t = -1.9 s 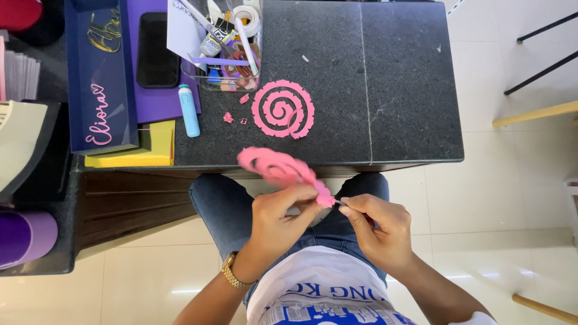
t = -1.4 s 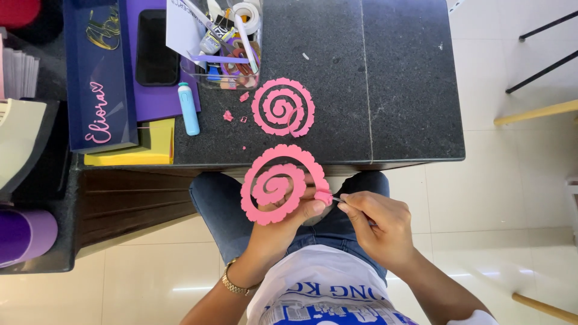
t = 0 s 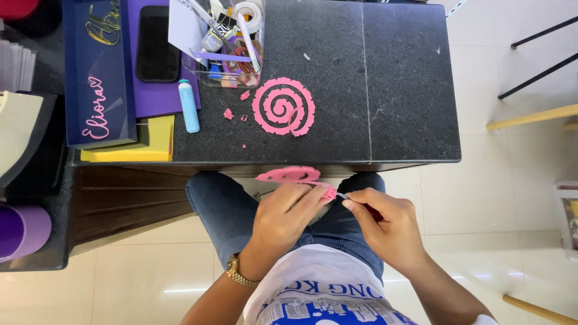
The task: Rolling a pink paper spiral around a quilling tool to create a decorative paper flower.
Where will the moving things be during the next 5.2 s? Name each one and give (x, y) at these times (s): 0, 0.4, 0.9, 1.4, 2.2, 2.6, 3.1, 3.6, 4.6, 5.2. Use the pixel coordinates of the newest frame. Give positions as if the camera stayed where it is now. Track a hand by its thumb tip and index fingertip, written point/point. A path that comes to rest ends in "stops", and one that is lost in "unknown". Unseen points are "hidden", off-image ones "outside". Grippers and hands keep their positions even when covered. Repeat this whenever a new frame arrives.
pink scalloped paper spiral: (295, 179) (307, 174) (286, 184) (275, 226) (265, 225) (263, 222) (287, 245) (286, 228) (291, 187) (298, 177)
red-handled tweezers (quilling tool): (349, 200) (347, 201) (346, 208) (347, 208) (343, 214) (343, 224) (352, 210) (350, 202) (347, 209) (342, 205)
left hand: (324, 196)/(326, 189) (320, 196)/(324, 189) (324, 202)/(313, 189) (313, 218)/(321, 204) (312, 210)/(323, 209) (318, 216)/(320, 221) (333, 216)/(332, 203) (325, 208)/(322, 175) (327, 213)/(326, 190) (332, 208)/(327, 200)
right hand: (350, 201)/(345, 202) (347, 203)/(351, 201) (341, 210)/(339, 206) (341, 212)/(343, 217) (342, 219)/(342, 216) (344, 228)/(347, 224) (354, 215)/(357, 207) (350, 205)/(354, 206) (345, 212)/(346, 207) (341, 209)/(345, 205)

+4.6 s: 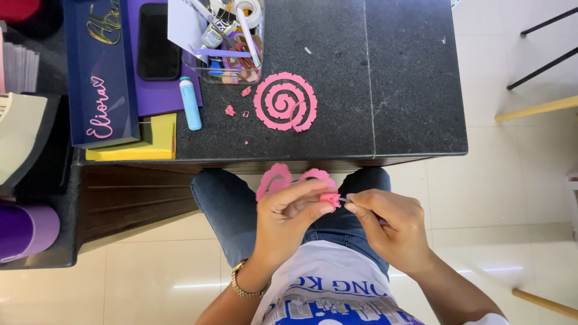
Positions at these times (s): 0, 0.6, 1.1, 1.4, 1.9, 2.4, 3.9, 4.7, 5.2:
pink scalloped paper spiral: (294, 182) (301, 171) (298, 165) (290, 165) (274, 190) (277, 183) (313, 235) (317, 193) (312, 186)
red-handled tweezers (quilling tool): (351, 203) (347, 200) (349, 195) (350, 198) (351, 207) (350, 203) (363, 217) (361, 218) (357, 218)
left hand: (332, 207)/(330, 185) (336, 203)/(331, 194) (333, 200)/(317, 177) (331, 200)/(315, 178) (320, 196)/(312, 188) (332, 199)/(331, 194) (319, 235)/(343, 216) (333, 220)/(329, 233) (338, 217)/(350, 212)
right hand: (350, 206)/(351, 202) (346, 204)/(349, 199) (348, 200)/(348, 195) (345, 200)/(344, 203) (346, 210)/(345, 211) (347, 208)/(346, 203) (359, 222)/(360, 225) (357, 224)/(357, 220) (362, 221)/(360, 212)

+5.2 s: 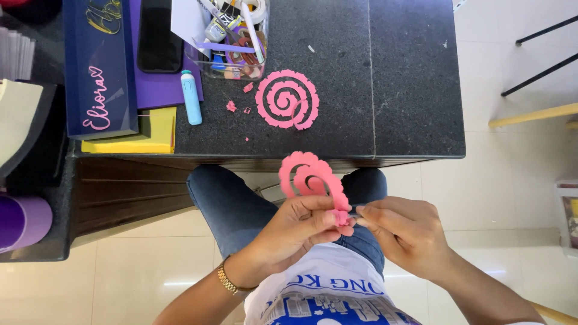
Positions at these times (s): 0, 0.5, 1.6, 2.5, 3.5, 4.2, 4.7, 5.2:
pink scalloped paper spiral: (313, 184) (303, 198) (311, 181) (312, 230) (300, 184) (313, 190) (299, 181) (298, 189)
red-handled tweezers (quilling tool): (359, 217) (357, 214) (361, 213) (362, 205) (370, 211) (355, 208) (356, 194) (359, 191)
left hand: (339, 216)/(351, 211) (338, 216)/(342, 206) (343, 215)/(352, 205) (326, 193)/(337, 186) (327, 203)/(332, 198) (334, 204)/(342, 200) (326, 189)/(331, 184) (326, 194)/(331, 178)
right hand: (363, 220)/(362, 210) (356, 220)/(364, 214) (369, 212)/(368, 207) (361, 206)/(364, 218) (369, 209)/(349, 214) (366, 197)/(361, 203) (362, 191)/(356, 191) (363, 193)/(354, 184)

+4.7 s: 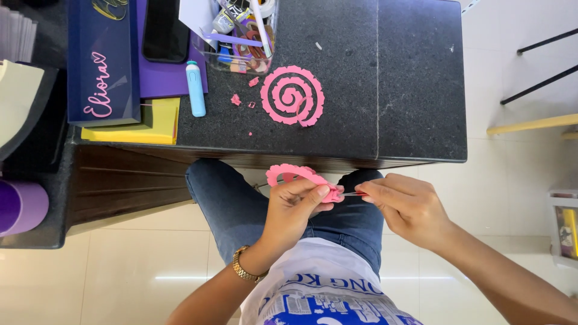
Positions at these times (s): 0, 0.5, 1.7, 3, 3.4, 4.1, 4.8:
pink scalloped paper spiral: (303, 180) (302, 187) (313, 180) (309, 176) (320, 162) (343, 153) (358, 203)
red-handled tweezers (quilling tool): (359, 194) (362, 192) (375, 190) (368, 195) (373, 190) (396, 190) (401, 198)
left hand: (329, 188)/(333, 184) (330, 193)/(335, 177) (315, 207)/(305, 190) (323, 169)/(336, 182) (356, 221)/(353, 193) (359, 209)/(385, 192) (363, 190)/(384, 175)
right hand: (366, 192)/(359, 191) (366, 194)/(357, 184) (375, 192)/(369, 184) (366, 199)/(361, 189) (373, 197)/(369, 187) (395, 196)/(390, 190) (405, 201)/(401, 193)

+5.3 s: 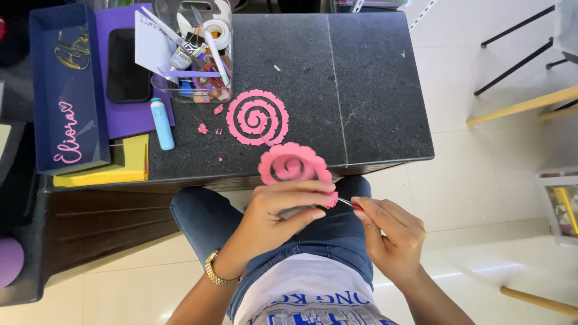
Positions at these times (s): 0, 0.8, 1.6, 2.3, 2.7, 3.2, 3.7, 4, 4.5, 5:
pink scalloped paper spiral: (297, 171) (309, 176) (279, 187) (277, 196) (275, 200) (256, 222) (261, 206) (258, 206) (261, 214) (260, 211)
red-handled tweezers (quilling tool): (356, 207) (342, 208) (338, 205) (337, 205) (333, 211) (326, 224) (329, 218) (329, 214) (328, 221) (345, 247)
left hand: (321, 207)/(331, 204) (320, 205)/(316, 186) (307, 199)/(302, 177) (301, 196)/(300, 184) (302, 207)/(300, 191) (301, 221)/(305, 216) (292, 212)/(295, 203) (301, 213)/(306, 203) (301, 213)/(313, 207) (302, 212)/(315, 209)
right hand: (359, 209)/(356, 201) (348, 212)/(345, 203) (341, 208)/(337, 201) (339, 209)/(336, 201) (334, 214)/(329, 206) (328, 228)/(318, 221) (334, 223)/(329, 211) (335, 220)/(330, 210) (329, 226)/(321, 209) (356, 239)/(324, 240)

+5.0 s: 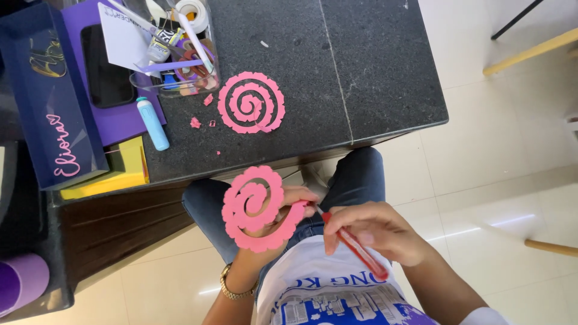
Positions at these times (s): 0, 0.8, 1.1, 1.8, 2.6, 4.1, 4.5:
pink scalloped paper spiral: (258, 209) (283, 209) (280, 208) (283, 217) (301, 197) (298, 215) (292, 205)
red-handled tweezers (quilling tool): (350, 241) (384, 226) (380, 247) (387, 242) (396, 206) (383, 190) (383, 190)
left hand: (303, 204)/(317, 199) (327, 241)/(329, 220) (326, 224)/(326, 211) (315, 223)/(330, 194) (319, 209)/(336, 194) (320, 222)/(311, 199) (335, 220)/(334, 207)
right hand: (361, 233)/(328, 235) (354, 233)/(370, 225) (356, 248)/(348, 251) (354, 231)/(360, 223) (370, 216)/(372, 200) (364, 204)/(368, 197) (366, 202)/(369, 192)

